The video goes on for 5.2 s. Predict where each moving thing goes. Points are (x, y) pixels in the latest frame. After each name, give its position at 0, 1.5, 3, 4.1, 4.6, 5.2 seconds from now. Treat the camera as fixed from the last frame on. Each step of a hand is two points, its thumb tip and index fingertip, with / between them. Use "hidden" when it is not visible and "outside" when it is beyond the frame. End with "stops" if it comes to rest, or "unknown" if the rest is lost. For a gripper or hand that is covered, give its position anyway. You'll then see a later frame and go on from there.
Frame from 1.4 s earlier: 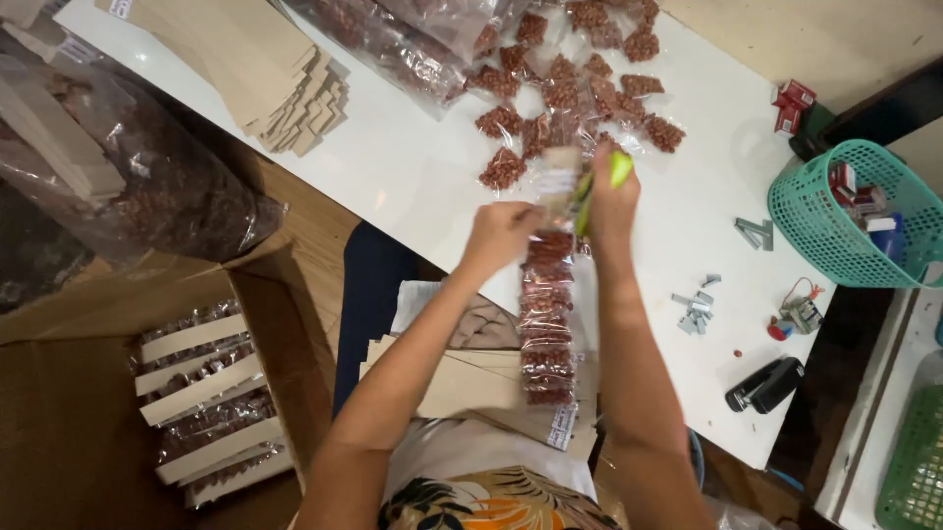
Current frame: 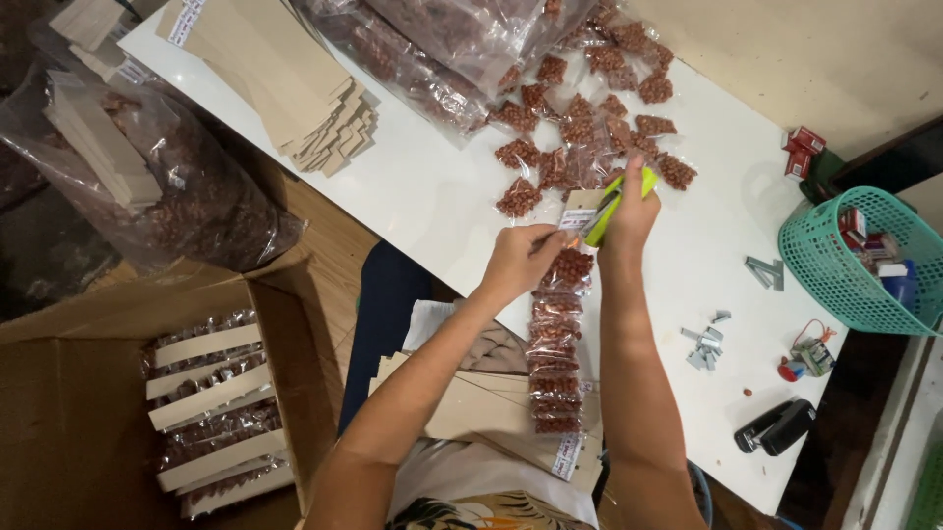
lime green stapler: (616, 206) (635, 340) (578, 270) (583, 233) (530, 258) (564, 242)
labeled cardboard strip: hidden hidden (533, 142) (566, 145) (414, 132) (502, 144)
small peanut packet: hidden hidden (520, 311) hidden (467, 266) (518, 307)
small peanut packet: hidden hidden hidden (513, 212) (524, 222) (520, 290)
left hand: (565, 237)/(567, 241) (442, 436)/(435, 396) (517, 248)/(512, 235) (537, 274)/(537, 269) (456, 248)/(447, 236) (493, 270)/(505, 257)
right hand: (642, 157)/(608, 183) (630, 316)/(623, 331) (536, 290)/(545, 277) (585, 185)/(576, 207) (542, 267)/(540, 248) (533, 264)/(536, 240)

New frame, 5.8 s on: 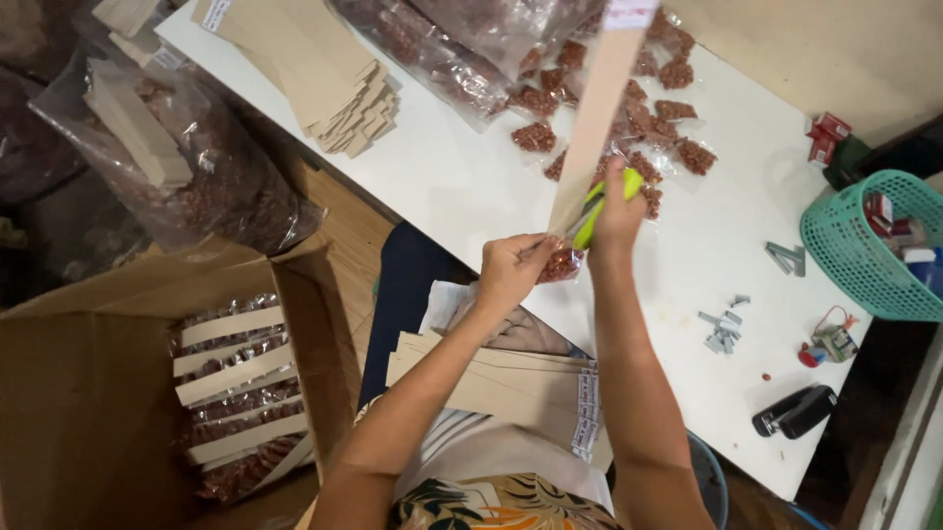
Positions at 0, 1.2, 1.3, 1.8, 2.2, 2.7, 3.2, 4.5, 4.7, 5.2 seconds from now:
lime green stapler: (604, 206) (613, 226) (609, 226) (627, 213) (627, 209) (671, 253) (611, 234) (633, 201) (644, 206) (606, 208)
labeled cardboard strip: (601, 110) (570, 147) (567, 141) (634, 134) (611, 142) (552, 180) (563, 182) (542, 197) (544, 197) (561, 189)
small peanut packet: hidden (557, 300) (554, 298) (563, 302) (571, 306) (558, 317) (561, 321) stops
small peanut packet: (557, 265) (560, 290) (557, 287) (557, 294) (557, 299) (557, 305) stops
small peanut packet: hidden (565, 268) (562, 267) (579, 277) (581, 282) (556, 279) (561, 296) stops
small peanut packet: hidden hidden hidden hidden hidden (624, 261) (562, 270) (554, 286) stops
small peanut packet: hidden hidden hidden hidden hidden hidden hidden (646, 173) (610, 198) (559, 253)
left hand: (557, 241)/(557, 235) (548, 245)/(553, 233) (552, 237)/(552, 234) (576, 249)/(582, 247) (575, 249)/(578, 248) (544, 243)/(545, 229) (554, 238)/(553, 238) (540, 228)/(535, 226) (537, 227)/(533, 225) (549, 223)/(552, 224)
right hand: (618, 162)/(598, 183) (579, 234)/(584, 225) (575, 235)/(581, 227) (639, 162)/(619, 187) (614, 179)/(615, 194) (641, 263)/(651, 249) (577, 238)/(583, 235) (643, 199)/(638, 174) (624, 202)/(634, 195) (572, 225)/(582, 203)

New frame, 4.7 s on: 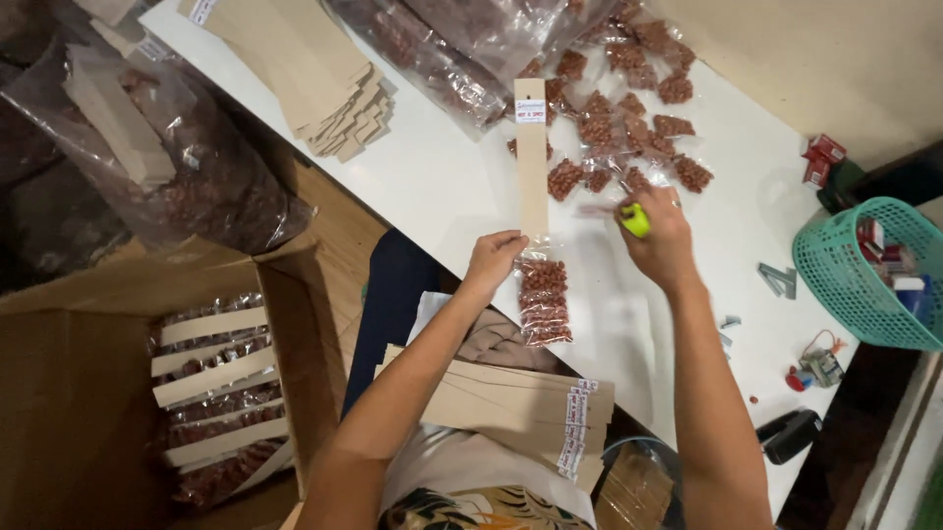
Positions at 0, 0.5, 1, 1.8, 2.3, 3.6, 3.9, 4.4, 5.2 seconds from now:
lime green stapler: (635, 221) (596, 221) (599, 215) (662, 192) (595, 244) (701, 160) (648, 244) (615, 223) (622, 198)
labeled cardboard strip: (535, 206) (552, 200) (585, 202) (537, 221) (547, 214) (540, 240) (546, 239) (561, 239) (587, 232)
small peanut packet: (548, 337) (547, 338) (550, 337) (547, 345) (551, 342) (560, 365) stops
small peanut packet: (601, 211) (548, 264) (564, 275) (543, 266) hidden hidden hidden hidden hidden
small peanut packet: hidden (640, 184) (640, 184) (633, 186) (550, 257) (550, 274) (553, 271) hidden hidden
small peanut packet: (691, 174) (691, 174) (691, 174) (691, 174) (691, 174) (678, 168) (659, 215) (559, 257) (576, 264)
left hand: (527, 237)/(523, 233) (539, 234)/(542, 234) (558, 248)/(564, 246) (527, 236)/(528, 234) (540, 221)/(546, 228) (532, 237)/(535, 240) (538, 230)/(535, 232) (549, 232)/(554, 232) (575, 242)/(578, 237)
right hand: (615, 216)/(625, 209) (562, 237)/(572, 214) (618, 165)/(597, 181) (631, 195)/(657, 209) (561, 255)/(569, 253) (685, 163)/(710, 158) (647, 254)/(661, 239) (584, 233)/(587, 218) (641, 153)/(619, 173)

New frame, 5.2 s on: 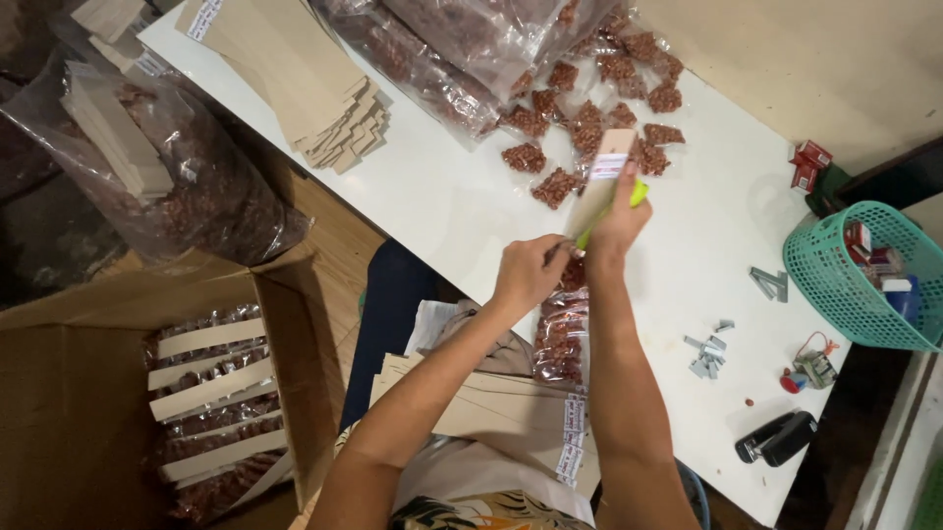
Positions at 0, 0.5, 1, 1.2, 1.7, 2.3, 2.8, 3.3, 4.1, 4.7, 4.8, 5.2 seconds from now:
lime green stapler: (616, 209) (540, 203) (657, 240) (609, 225) (620, 205) (635, 212) (607, 259) (635, 212) (648, 188) (616, 217) (620, 220) (639, 207)
labeled cardboard strip: (582, 243) (515, 267) (544, 257) (555, 258) (564, 263) (550, 284) (554, 294) (577, 294) (549, 304) (561, 299) (561, 299) (571, 307)
small peanut packet: (558, 374) (565, 381) (563, 380) (565, 384) (565, 386) (575, 409) (577, 417) (571, 413) (575, 422) (570, 421) stops
small peanut packet: (572, 274) (522, 277) (543, 271) hidden hidden hidden hidden hidden hidden hidden hidden hidden
small peanut packet: (556, 187) (541, 172) (598, 277) (555, 265) (568, 268) (554, 279) hidden hidden hidden hidden hidden hidden
small peanut packet: hidden hidden hidden hidden hidden (613, 260) (555, 269) (586, 273) (547, 270) hidden hidden hidden
small peanut packet: hidden hidden hidden hidden hidden hidden hidden hidden (631, 202) (565, 254) (563, 253) (582, 264)
left hand: (570, 253)/(573, 248) (500, 245)/(495, 242) (532, 235)/(532, 225) (538, 239)/(542, 227) (554, 240)/(562, 241) (537, 246)/(537, 246) (539, 235)/(538, 239) (576, 245)/(578, 245) (533, 236)/(531, 237) (556, 225)/(556, 232) (561, 219)/(565, 230) (576, 227)/(582, 244)
right hand: (633, 166)/(612, 184) (548, 210)/(553, 191) (609, 254)/(614, 235) (569, 236)/(583, 214) (649, 155)/(620, 182) (612, 213)/(628, 218) (572, 268)/(580, 262) (662, 167)/(641, 189) (624, 197)/(640, 200) (580, 225)/(585, 220) (582, 225)/(587, 223) (678, 163)/(637, 187)

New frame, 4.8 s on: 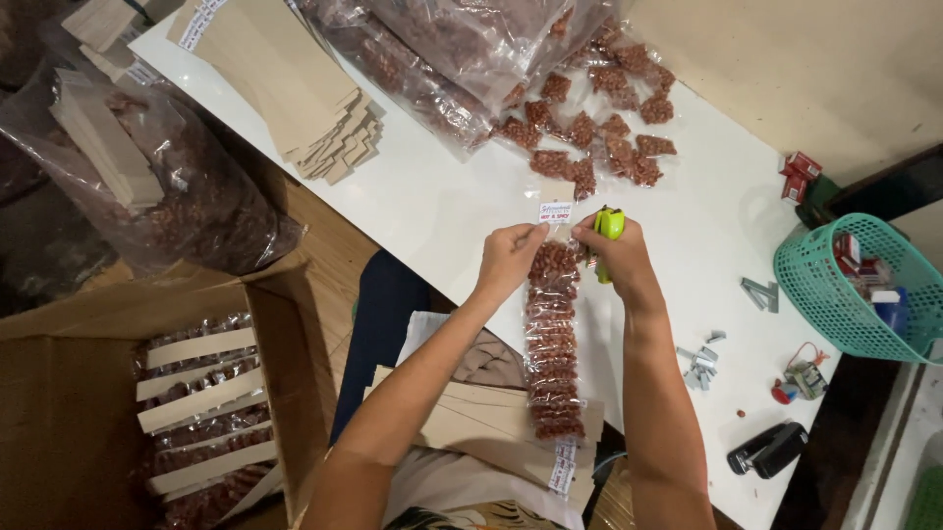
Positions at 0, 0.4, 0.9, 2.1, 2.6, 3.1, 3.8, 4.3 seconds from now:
lime green stapler: (610, 228) (629, 215) (632, 278) (600, 346) (539, 114) (541, 187) (545, 254) (538, 295)
labeled cardboard strip: (553, 306) (562, 313) (557, 334) (194, 352) stops
labeled cardboard strip: hidden hidden hidden hidden hidden (476, 396) (383, 234) (346, 241)
small peanut packet: (554, 261) (572, 272) (551, 316) hidden hidden hidden hidden hidden
small peanut packet: hidden hidden hidden hidden hidden (532, 196) (533, 240) (504, 269)
left hand: (551, 226)/(556, 238) (566, 234)/(573, 252) (530, 296)/(547, 288) (437, 438)/(446, 407) (441, 441)/(458, 403) (406, 403)/(418, 398) (387, 311)/(382, 279) (384, 329)/(357, 283)
right hand: (573, 233)/(578, 230) (667, 173)/(627, 196) (652, 244)/(646, 241) (597, 308)/(592, 323) (554, 128)/(553, 108) (551, 195)/(527, 161) (529, 260)/(545, 246) (529, 306)/(526, 271)

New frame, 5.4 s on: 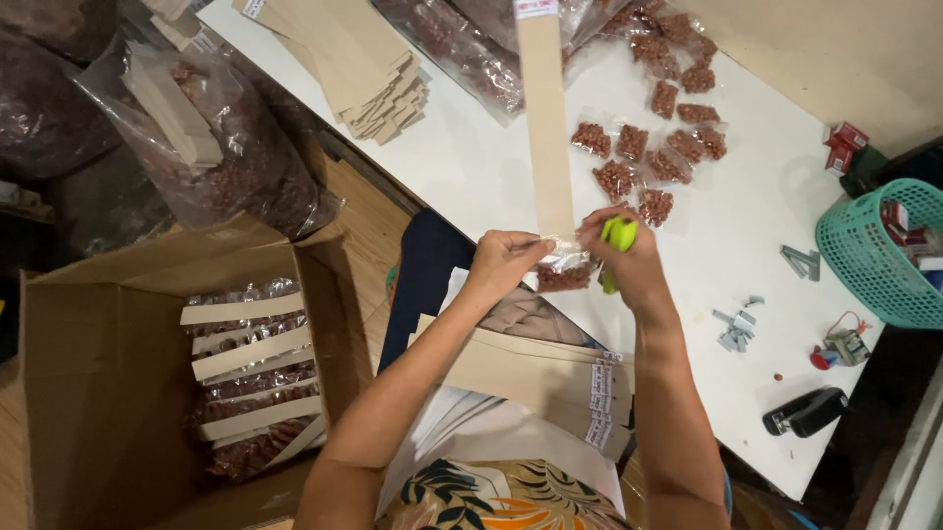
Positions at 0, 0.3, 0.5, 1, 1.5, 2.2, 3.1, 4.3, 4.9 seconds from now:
lime green stapler: (617, 240) (621, 211) (603, 214) (649, 231) (633, 281) (612, 230) (617, 209) (633, 230) (636, 208)
labeled cardboard strip: (548, 125) (586, 129) (588, 125) (541, 135) (536, 137) (557, 131) (635, 132) (586, 164) (629, 158)
small peanut packet: (564, 274) (572, 261) (566, 258) (550, 272) (547, 266) (557, 279) hidden (578, 305) (588, 301)
small peanut packet: (624, 217) (624, 217) (624, 217) (624, 217) (627, 250) (561, 265) (580, 273) (583, 288) hidden
small peanut packet: (656, 206) (656, 206) (656, 206) (656, 206) (656, 206) (656, 206) (656, 206) (584, 262) (598, 271)
left hand: (554, 245)/(552, 242) (565, 249)/(566, 247) (565, 248)/(568, 251) (548, 246)/(544, 237) (535, 236)/(537, 226) (545, 238)/(547, 234) (573, 252)/(580, 249) (574, 236)/(572, 236) (587, 247)/(590, 244)
right hand: (578, 240)/(586, 221) (652, 160)/(622, 184) (627, 157)/(603, 183) (637, 236)/(646, 222) (633, 298)/(640, 273) (578, 239)/(586, 229) (624, 167)/(612, 185) (602, 237)/(607, 231) (643, 168)/(626, 191)

